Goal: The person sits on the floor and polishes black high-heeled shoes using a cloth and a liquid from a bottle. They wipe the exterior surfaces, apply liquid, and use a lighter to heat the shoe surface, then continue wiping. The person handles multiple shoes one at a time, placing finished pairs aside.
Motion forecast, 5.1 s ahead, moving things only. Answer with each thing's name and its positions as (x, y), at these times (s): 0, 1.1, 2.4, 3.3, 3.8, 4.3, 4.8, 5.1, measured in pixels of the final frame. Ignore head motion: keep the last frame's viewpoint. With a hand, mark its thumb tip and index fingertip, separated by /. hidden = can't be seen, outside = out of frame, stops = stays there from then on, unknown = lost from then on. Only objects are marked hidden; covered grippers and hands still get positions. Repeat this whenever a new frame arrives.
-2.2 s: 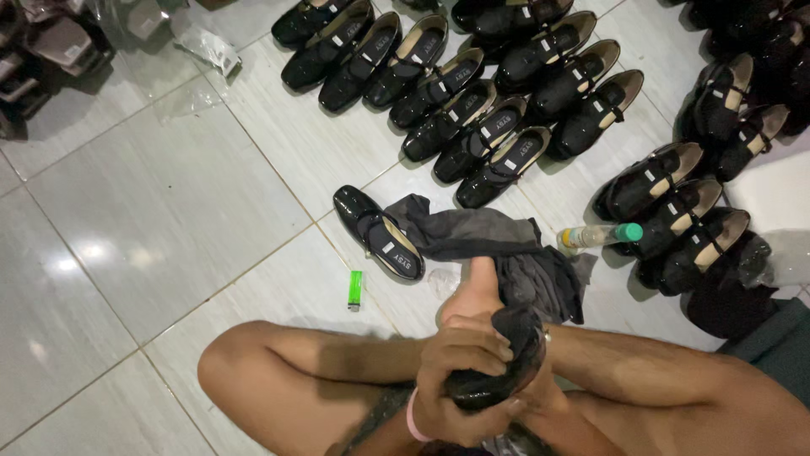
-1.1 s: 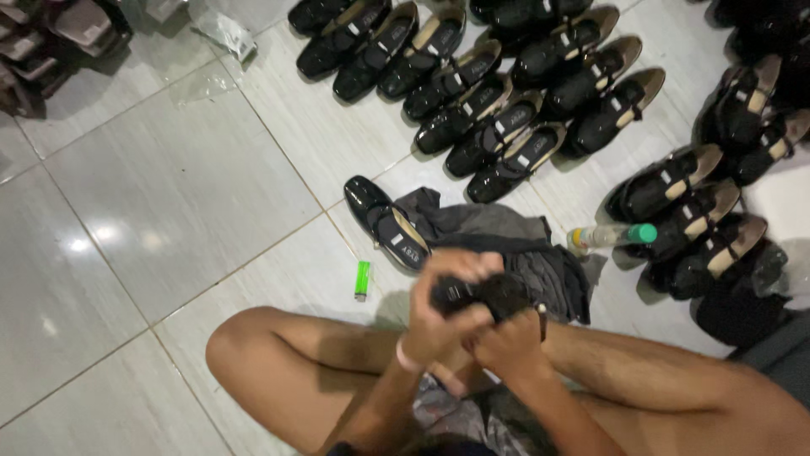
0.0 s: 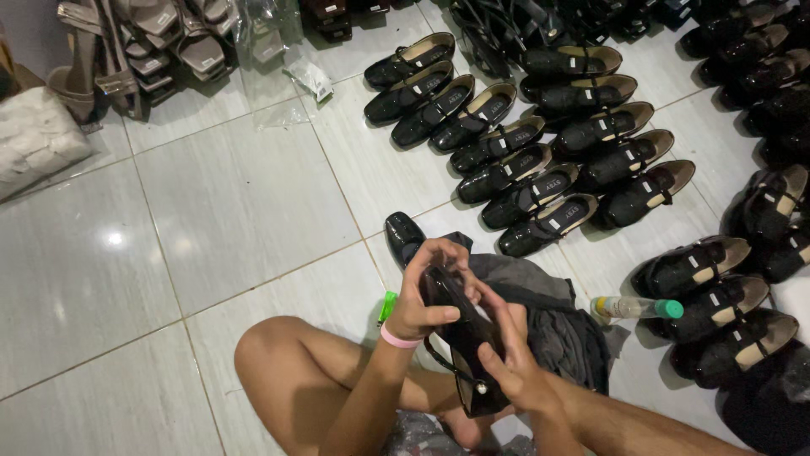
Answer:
black patent strap shoe: (463, 342) (428, 345) (380, 209) (312, 183) stops
black patent strap shoe: (405, 237) (405, 237) (357, 255) (331, 219) (319, 222) stops
dark grey cloth: (544, 310) (544, 310) (544, 310) (530, 287) (536, 293) (539, 296) (555, 326) (564, 341)
left hand: (458, 314)/(455, 253) (427, 287)/(421, 283) (338, 180)/(314, 172) (334, 205)/(334, 187) (465, 252)/(467, 232) (478, 278)/(487, 268) (539, 320)/(543, 305) (563, 335)/(568, 335)
right hand: (480, 344)/(482, 284) (449, 351)/(446, 312) (408, 293)/(398, 276) (516, 265)/(523, 253) (547, 282)/(548, 278) (486, 303)/(491, 277) (562, 337)/(563, 308) (622, 363)/(586, 341)

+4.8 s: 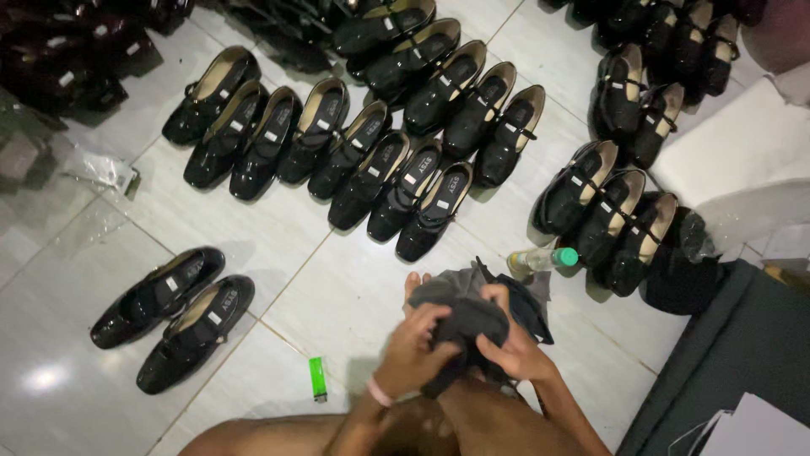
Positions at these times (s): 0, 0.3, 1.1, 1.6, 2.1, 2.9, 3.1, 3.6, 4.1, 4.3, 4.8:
black patent strap shoe: (405, 190) (405, 190) (384, 212) (320, 263) (312, 274) (325, 307) (294, 283) (332, 326) (325, 338) (304, 280) (327, 300)
black patent strap shoe: (434, 212) (434, 212) (419, 233) (358, 280) (349, 291) (318, 283) (308, 287) (310, 291) (295, 308) (305, 340) (253, 345)
dark grey cloth: (475, 319) (494, 319) (523, 298) (519, 298) (495, 302) (477, 302) (480, 308) (476, 303) (471, 308) (444, 321) (433, 327)
clear bottle with green cap: (542, 261) (542, 261) (542, 244) (531, 249) (551, 248) (459, 224) (460, 231) (451, 231) (434, 241) stops
left hand: (449, 338)/(447, 319) (485, 325)/(490, 320) (407, 270)/(400, 240) (355, 324)/(339, 285) (353, 327)/(340, 305) (336, 293)/(326, 289) (326, 296)/(313, 301) (334, 297)/(324, 292) (336, 305)/(321, 305) (329, 323)/(325, 322) (317, 335)/(319, 334)
right hand: (480, 338)/(474, 298) (545, 332)/(511, 314) (555, 249)/(582, 236) (565, 231)/(585, 230) (525, 254)/(552, 224) (471, 214)/(492, 204) (475, 222)/(496, 210) (468, 224)/(486, 212) (476, 250)/(508, 234) (434, 285)/(460, 238) (402, 304)/(393, 287)

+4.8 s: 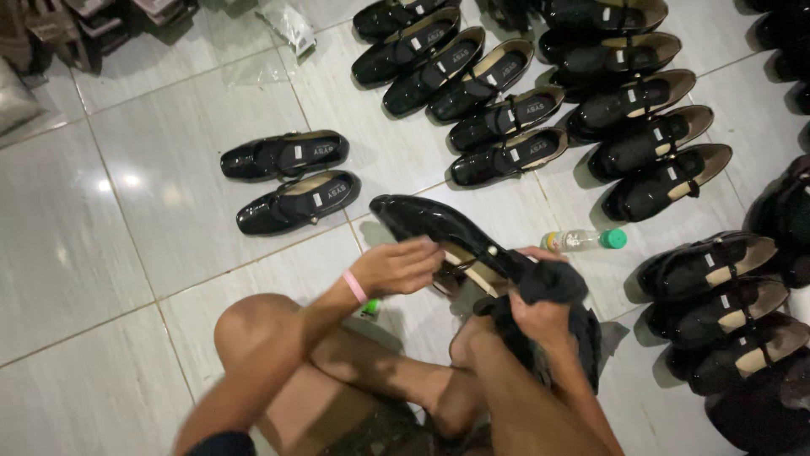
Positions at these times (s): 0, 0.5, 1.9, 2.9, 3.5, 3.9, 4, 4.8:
black patent strap shoe: (449, 241) (437, 231) (473, 234) (508, 271) (509, 278) (499, 275) stops
black patent strap shoe: (461, 226) (446, 192) stops
dark grey cloth: (552, 310) (528, 326) (520, 348) (564, 294) (569, 287) (556, 301) (541, 317) (555, 297)
left hand: (425, 265)/(428, 265) (450, 244)/(460, 237) (471, 257)/(459, 205) (489, 316)/(478, 232) (515, 326)/(503, 233) (511, 327)/(501, 234) (507, 320)/(499, 233) (501, 319)/(502, 239)
right hand: (508, 280)/(512, 260) (477, 321)/(507, 274) (508, 353)/(511, 341) (531, 273)/(546, 241) (569, 239)/(572, 214) (526, 277)/(547, 252) (519, 301)/(538, 274) (526, 294)/(552, 284)

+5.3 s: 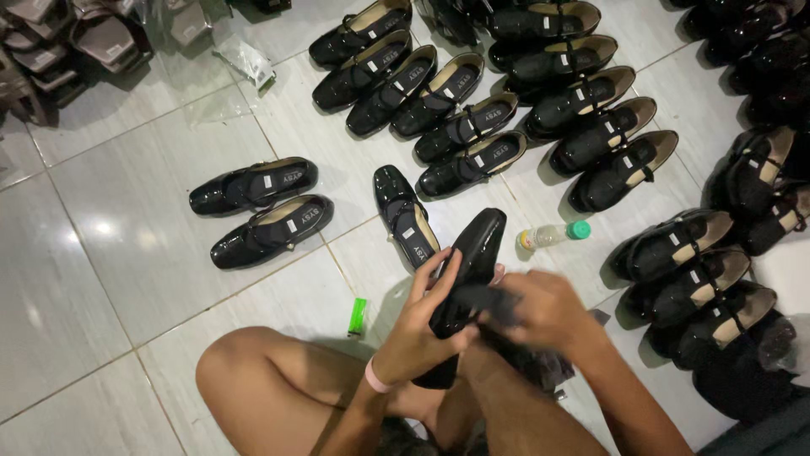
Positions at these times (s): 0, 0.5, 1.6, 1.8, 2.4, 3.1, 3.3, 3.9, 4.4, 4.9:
black patent strap shoe: (463, 291) (469, 301) (445, 258) (443, 257) (438, 261) (462, 283) (463, 288) (463, 297) (458, 303) (452, 301)
dark grey cloth: (506, 319) (558, 304) (535, 297) (532, 296) (530, 296) (518, 305) (512, 308) (505, 312) (501, 308) (489, 310)
clear bottle with green cap: (553, 236) (553, 236) (573, 235) (581, 225) (532, 229) (540, 226) stops
left hand: (471, 329)/(460, 249) (485, 338)/(465, 251) (446, 246)/(418, 208) (443, 242)/(416, 206) (425, 239)/(414, 211) (471, 302)/(452, 244) (472, 305)/(456, 247) (470, 309)/(459, 252) (463, 309)/(454, 253) (457, 306)/(449, 253)
right hand: (490, 304)/(510, 292) (576, 241)/(611, 230) (614, 232)/(594, 231) (610, 231)/(589, 225) (546, 216)/(557, 219) (519, 297)/(524, 276) (518, 300)/(516, 280) (516, 297)/(517, 285) (518, 305)/(509, 281) (511, 305)/(501, 283)

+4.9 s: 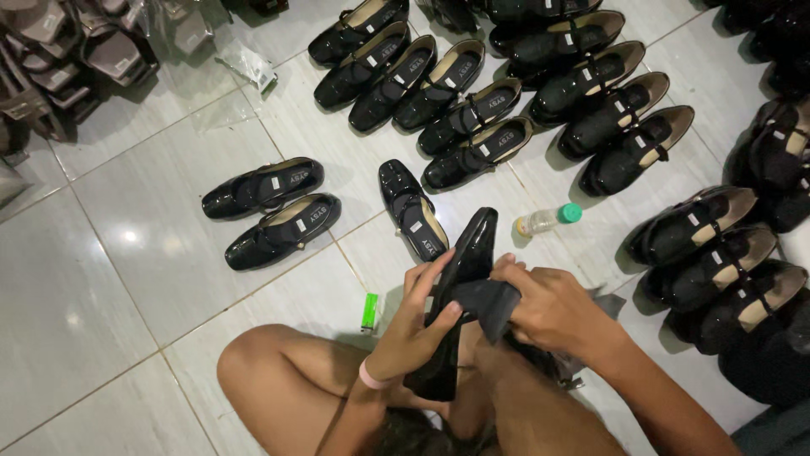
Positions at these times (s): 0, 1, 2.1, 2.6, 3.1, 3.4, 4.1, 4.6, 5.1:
black patent strap shoe: (456, 301) (451, 311) (448, 312) (442, 317) (438, 321) (438, 323) (438, 323) (434, 326) (438, 332)
dark grey cloth: (496, 309) (500, 293) (501, 289) (488, 293) (488, 296) (487, 307) (487, 302) (475, 318) (544, 300)
left hand: (461, 306)/(451, 253) (456, 311)/(448, 257) (454, 315)/(445, 261) (447, 316)/(438, 262) (446, 320)/(437, 265) (447, 321)/(438, 267) (443, 322)/(436, 269) (442, 322)/(431, 268) (444, 346)/(430, 283)
right hand: (519, 303)/(506, 281) (518, 303)/(508, 290) (520, 310)/(505, 295) (505, 299)/(508, 290) (506, 320)/(500, 300) (509, 319)/(494, 299) (510, 323)/(500, 304) (503, 314)/(511, 307) (515, 299)/(527, 278)

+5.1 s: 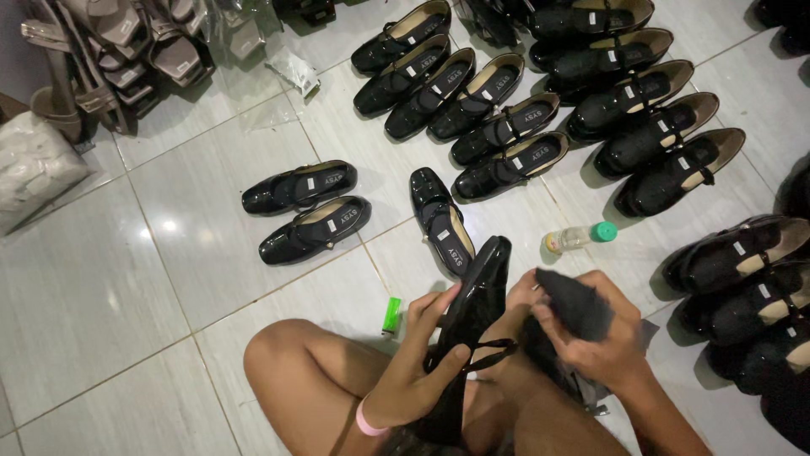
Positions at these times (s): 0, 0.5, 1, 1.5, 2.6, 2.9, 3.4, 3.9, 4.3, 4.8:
black patent strap shoe: (466, 332) (465, 342) (464, 334) (355, 302) (313, 290) stops
black patent strap shoe: (442, 220) (442, 220) (442, 220) (442, 220) (395, 275) (394, 275) (362, 314) (338, 329) (334, 325) (347, 321)
dark grey cloth: (570, 317) (551, 302) (552, 293) (543, 314) (567, 325) (567, 322) (565, 326) (566, 327) (556, 320) (550, 326)
clear bottle with green cap: (580, 237) (580, 237) (580, 237) (580, 237) (567, 256) (566, 253) (623, 275) (601, 242) (550, 234) (541, 239)
left hand: (466, 352)/(457, 289) (458, 354)/(457, 295) (437, 336)/(451, 290) (323, 300)/(352, 287) (445, 313)/(421, 311) (444, 304)/(398, 276) (398, 334)/(424, 288) (398, 346)/(428, 284) (401, 348)/(426, 278) (417, 360)/(416, 279)
right hand: (540, 313)/(553, 294) (525, 305)/(542, 282) (511, 293)/(525, 281) (527, 282)/(527, 274) (581, 259)/(608, 253) (583, 250)/(601, 250) (648, 264)/(629, 262) (647, 246)/(655, 252) (567, 227)/(578, 226) (562, 237)/(573, 231)

